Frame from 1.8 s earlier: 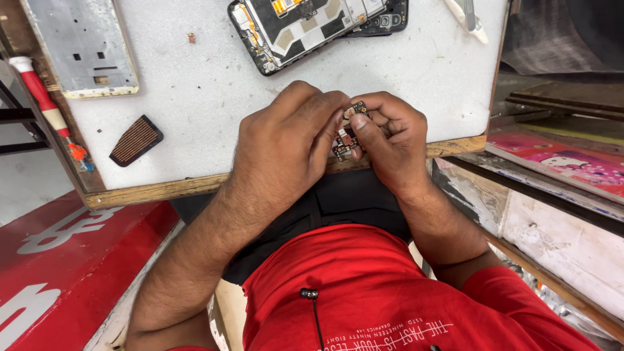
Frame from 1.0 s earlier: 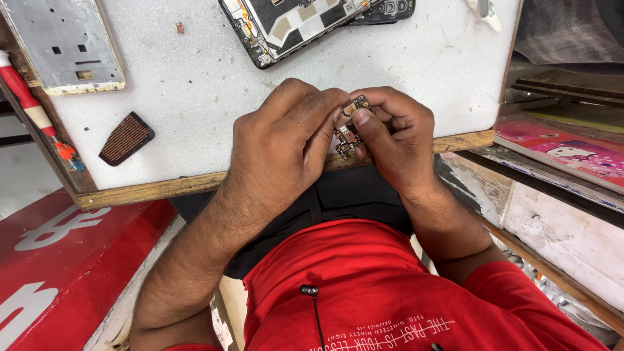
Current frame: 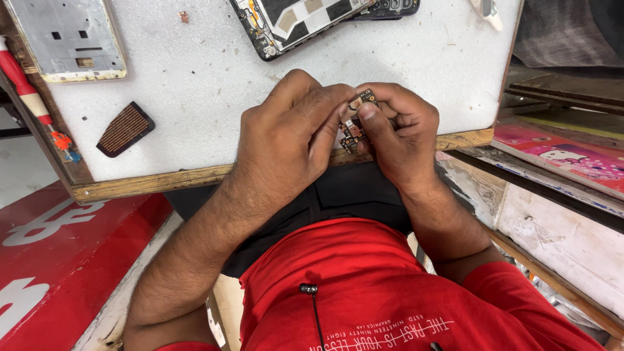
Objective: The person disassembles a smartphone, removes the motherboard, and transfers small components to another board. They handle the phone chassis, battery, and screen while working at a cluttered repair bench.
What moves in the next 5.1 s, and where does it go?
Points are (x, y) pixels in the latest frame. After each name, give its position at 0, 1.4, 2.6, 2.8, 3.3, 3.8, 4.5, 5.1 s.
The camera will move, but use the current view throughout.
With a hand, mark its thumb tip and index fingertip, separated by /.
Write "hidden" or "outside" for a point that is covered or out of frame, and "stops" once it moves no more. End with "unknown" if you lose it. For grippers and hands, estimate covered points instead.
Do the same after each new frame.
small phone motherboard with copper shielding: (357, 122) (358, 122) (355, 129) (354, 131) (356, 119) (355, 107) (355, 111) (342, 109)
left hand: (346, 107)/(350, 88) (342, 110)/(351, 89) (339, 113)/(349, 97) (340, 113)/(348, 93) (344, 107)/(348, 88) (350, 114)/(347, 82) (345, 92)/(341, 71) (160, 28)/(160, 19)
right hand: (367, 105)/(355, 95) (368, 105)/(355, 95) (365, 105)/(359, 97) (361, 108)/(359, 96) (375, 105)/(358, 92) (380, 101)/(358, 77) (366, 100)/(356, 74) (364, 102)/(351, 77)

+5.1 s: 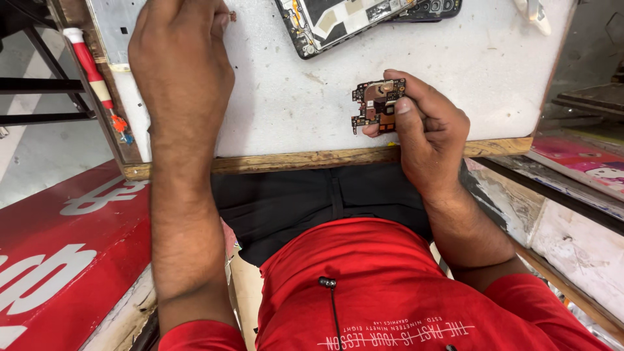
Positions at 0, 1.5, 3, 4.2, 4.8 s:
small phone motherboard with copper shielding: (378, 106) (381, 105) (382, 105) (371, 108) (378, 90)
left hand: (214, 22)/(215, 13) (366, 94)/(372, 75) (375, 99)/(372, 78) (208, 5)/outside outside
right hand: (402, 100)/(390, 75) (393, 105)/(388, 73) (389, 102)/(387, 75) (396, 106)/(387, 80) (405, 85)/(401, 46)

